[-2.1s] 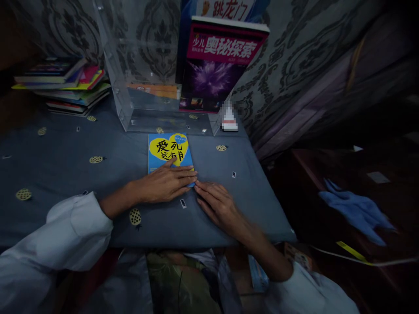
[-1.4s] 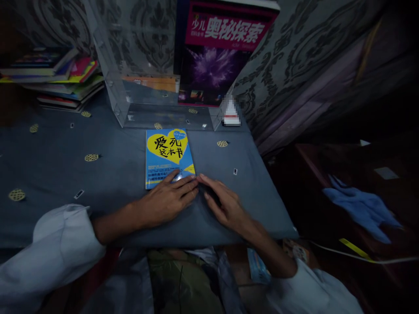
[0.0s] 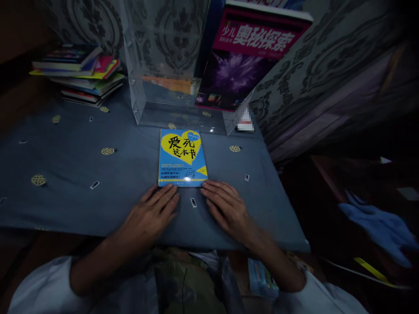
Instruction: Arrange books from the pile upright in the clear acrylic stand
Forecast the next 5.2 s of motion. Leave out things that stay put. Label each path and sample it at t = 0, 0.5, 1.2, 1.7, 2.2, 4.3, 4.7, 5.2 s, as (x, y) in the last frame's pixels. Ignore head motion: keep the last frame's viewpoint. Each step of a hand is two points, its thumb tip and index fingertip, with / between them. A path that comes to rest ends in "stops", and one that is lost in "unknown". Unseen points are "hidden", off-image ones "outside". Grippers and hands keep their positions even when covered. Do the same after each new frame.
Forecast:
blue book with yellow heart: (182, 157) (182, 157) (183, 157) (186, 157) (194, 165) (265, 38) (256, 54) (243, 65)
left hand: (173, 209)/(180, 198) (165, 208)/(172, 197) (164, 162)/(163, 147) (164, 145)/(156, 136) (183, 144)/(181, 149) (218, 55)/(229, 24) (219, 62)/(222, 46) (211, 77)/(205, 67)
right hand: (207, 200)/(195, 192) (189, 202)/(173, 192) (204, 163)/(199, 153) (205, 160)/(200, 152) (210, 154)/(209, 149) (290, 36)/(285, 28) unknown

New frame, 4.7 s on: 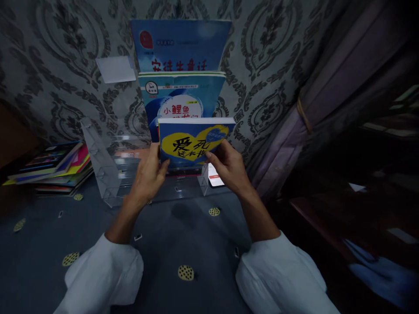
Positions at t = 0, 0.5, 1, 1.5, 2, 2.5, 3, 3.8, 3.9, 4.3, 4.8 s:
blue book with yellow heart: (192, 153) (187, 155) (187, 156) stops
left hand: (167, 160)/(166, 149) (167, 164)/(161, 157) (167, 164)/(159, 154) (165, 164)/(160, 153) (164, 164)/(160, 156) (163, 163)/(161, 154) (164, 164)/(160, 155) (163, 164)/(161, 158) (163, 164)/(161, 158) (156, 161)/(158, 153) (103, 144)/(108, 133)

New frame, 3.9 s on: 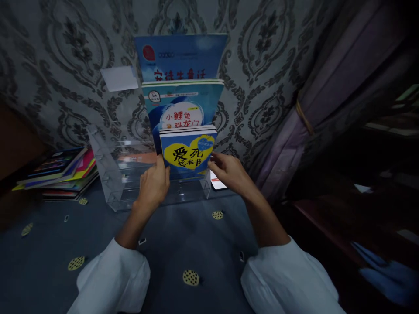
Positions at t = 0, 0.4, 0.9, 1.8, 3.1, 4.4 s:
black book with colorful pictures: (51, 166) (51, 166) (51, 166) (55, 162) (50, 178) (70, 234)
left hand: (166, 168)/(164, 162) (159, 165)/(160, 157) (109, 149)/(113, 139) (74, 168)/(62, 164) (60, 192)/(63, 186) (78, 214)/(81, 205)
right hand: (209, 162)/(201, 156) (209, 162)/(205, 155) (224, 148)/(230, 174) (138, 247)/(149, 256) (138, 246)/(149, 255) (154, 255)/(157, 257)

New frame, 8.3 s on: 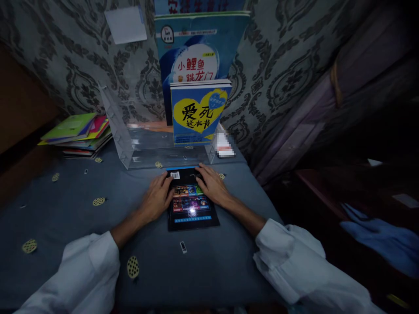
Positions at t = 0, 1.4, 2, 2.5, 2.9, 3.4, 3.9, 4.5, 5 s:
left hand: (172, 188)/(173, 178) (181, 181)/(181, 173) (183, 178)/(186, 174) (190, 176)/(191, 174) (191, 175)/(192, 175) (191, 175)/(201, 171) stops
right hand: (197, 177)/(193, 169) (205, 175)/(197, 168) (204, 175)/(197, 168) (204, 175)/(196, 168) (207, 173)/(199, 166) stops

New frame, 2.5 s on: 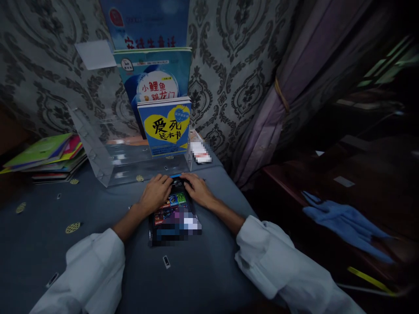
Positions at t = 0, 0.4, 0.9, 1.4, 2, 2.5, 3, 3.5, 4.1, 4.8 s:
left hand: (170, 185)/(172, 183) (172, 184)/(173, 184) (172, 185)/(182, 179) (173, 185)/(184, 179) (176, 185)/(184, 180) (175, 184)/(184, 180) (176, 185)/(184, 181) (182, 190)/(184, 185) (183, 194)/(187, 188) (185, 199)/(188, 193)

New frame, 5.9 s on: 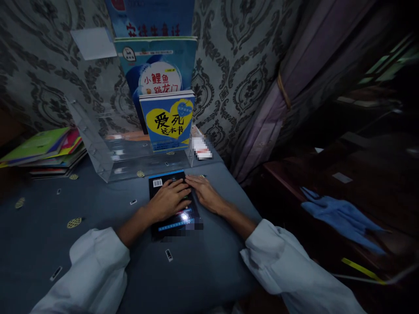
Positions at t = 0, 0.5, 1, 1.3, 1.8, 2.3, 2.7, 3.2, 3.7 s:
left hand: (190, 202)/(192, 192) (191, 208)/(193, 197) (192, 209)/(195, 201) (194, 212)/(195, 202) (195, 214)/(195, 207) (196, 219)/(197, 209) (196, 227)/(200, 217) (195, 228)/(199, 220) (195, 231)/(198, 220)
right hand: (195, 189)/(181, 181) (198, 193)/(184, 186) (199, 194)/(184, 188) (198, 194)/(184, 188) (199, 195)/(184, 190) (203, 203)/(186, 197) (203, 206)/(187, 200) (203, 211)/(187, 206) (208, 219)/(191, 213)

